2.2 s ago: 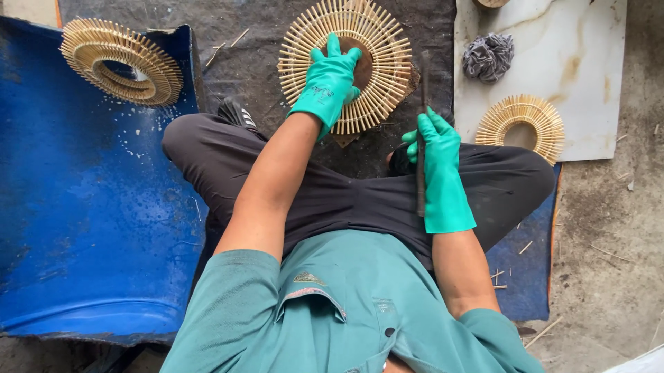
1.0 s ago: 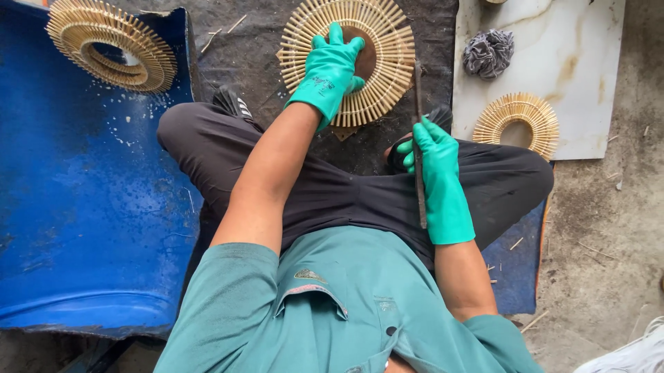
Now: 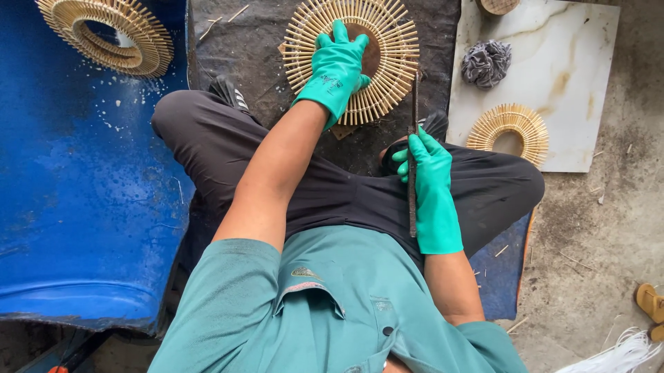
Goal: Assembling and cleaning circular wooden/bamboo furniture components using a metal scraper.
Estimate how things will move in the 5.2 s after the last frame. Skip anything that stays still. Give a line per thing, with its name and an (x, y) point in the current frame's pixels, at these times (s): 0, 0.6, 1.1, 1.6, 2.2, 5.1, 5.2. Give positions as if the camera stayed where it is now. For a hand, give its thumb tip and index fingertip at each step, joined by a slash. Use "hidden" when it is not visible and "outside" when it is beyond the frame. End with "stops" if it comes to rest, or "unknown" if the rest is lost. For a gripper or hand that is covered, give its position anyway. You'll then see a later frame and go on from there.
spoked bamboo ring: (352, 58) (360, 60) (359, 69) (365, 58) (375, 54) hidden hidden
spoked bamboo ring: (106, 32) (106, 32) (106, 32) (106, 32) (106, 32) (81, 158) (113, 161)
long metal scraper: (413, 154) (413, 152) (417, 146) (462, 123) (484, 15) (464, 100) (445, 113)
left hand: (364, 85)/(364, 35) (355, 90)/(344, 38) (345, 97)/(345, 43) (313, 64)/(293, 46) (326, 76)/(326, 68) (67, 202)/(59, 192) (86, 197)/(76, 186)
right hand: (415, 137)/(413, 128) (418, 135)/(417, 123) (418, 132)/(417, 120) (464, 114)/(471, 96) (442, 25)/(456, 5) (449, 48)/(438, 54) (435, 60)/(425, 67)

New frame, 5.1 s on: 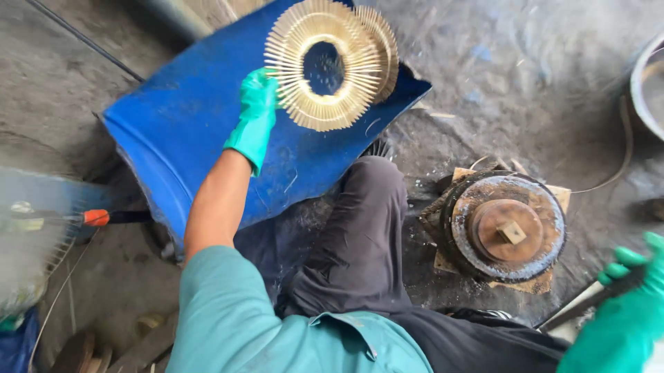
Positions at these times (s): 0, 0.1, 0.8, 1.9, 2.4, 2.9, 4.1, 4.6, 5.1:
spoked bamboo ring: (323, 65) (344, 71) (590, 306) (574, 303) (582, 319) (574, 304) (582, 308) (595, 344) (581, 305)
long metal scraper: (607, 293) (574, 284) (583, 339) (481, 341) (486, 336) (477, 339) (475, 357) (478, 344) (464, 360)
left hand: (275, 79)/(278, 70) (288, 86)/(292, 76) (490, 208)/(502, 192) (495, 205)/(508, 191) (496, 219)/(509, 206) (494, 207)/(506, 193) (495, 210)/(507, 196) (498, 226)/(513, 210) (496, 210)/(508, 196)
right hand: (641, 240)/(623, 236) (615, 236)/(598, 232) (598, 331)/(584, 325) (496, 327)/(502, 299) (501, 325)/(509, 300) (493, 323)/(497, 297) (498, 328)/(500, 302) (496, 327)/(497, 301) (501, 327)/(505, 304)

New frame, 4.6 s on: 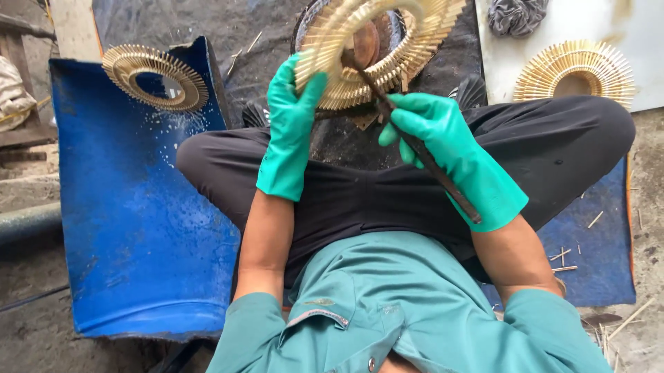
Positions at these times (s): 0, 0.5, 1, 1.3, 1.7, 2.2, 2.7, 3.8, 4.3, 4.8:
spoked bamboo ring: (376, 36) (354, 34) (357, 36) (353, 39) (356, 40) (362, 36) (350, 40) (351, 39) (363, 40) (351, 43)
long metal scraper: (411, 138) (420, 156) (404, 128) (403, 138) (415, 146) (404, 132) (397, 138) (405, 120) (401, 134) (412, 154)
left hand: (321, 74)/(313, 55) (313, 69)/(304, 54) (320, 76)/(308, 59) (310, 74)/(299, 57) (309, 73)/(300, 58) (322, 76)/(307, 58) (308, 72)/(297, 56) (309, 73)/(299, 58) (320, 77)/(306, 57) (308, 72)/(297, 57)

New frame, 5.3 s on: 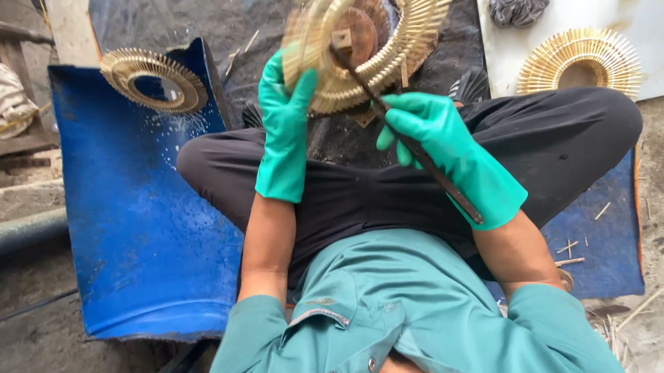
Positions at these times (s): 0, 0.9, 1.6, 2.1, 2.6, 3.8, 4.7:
spoked bamboo ring: (363, 39) (341, 37) (339, 43) (344, 37) (340, 41) (331, 48) (327, 56)
long metal scraper: (407, 134) (413, 148) (395, 140) (400, 130) (397, 123) (411, 29) (395, 35)
left hand: (311, 71)/(299, 50) (302, 70)/(289, 54) (301, 74)/(289, 60) (313, 85)/(298, 65) (303, 78)/(292, 61) (298, 88)/(268, 71) (312, 76)/(283, 55)
right hand: (391, 114)/(379, 104) (385, 116)/(375, 102) (382, 119)/(370, 107) (387, 114)/(374, 105) (384, 118)/(373, 104) (392, 26)/(396, 29) (370, 30)/(384, 33)

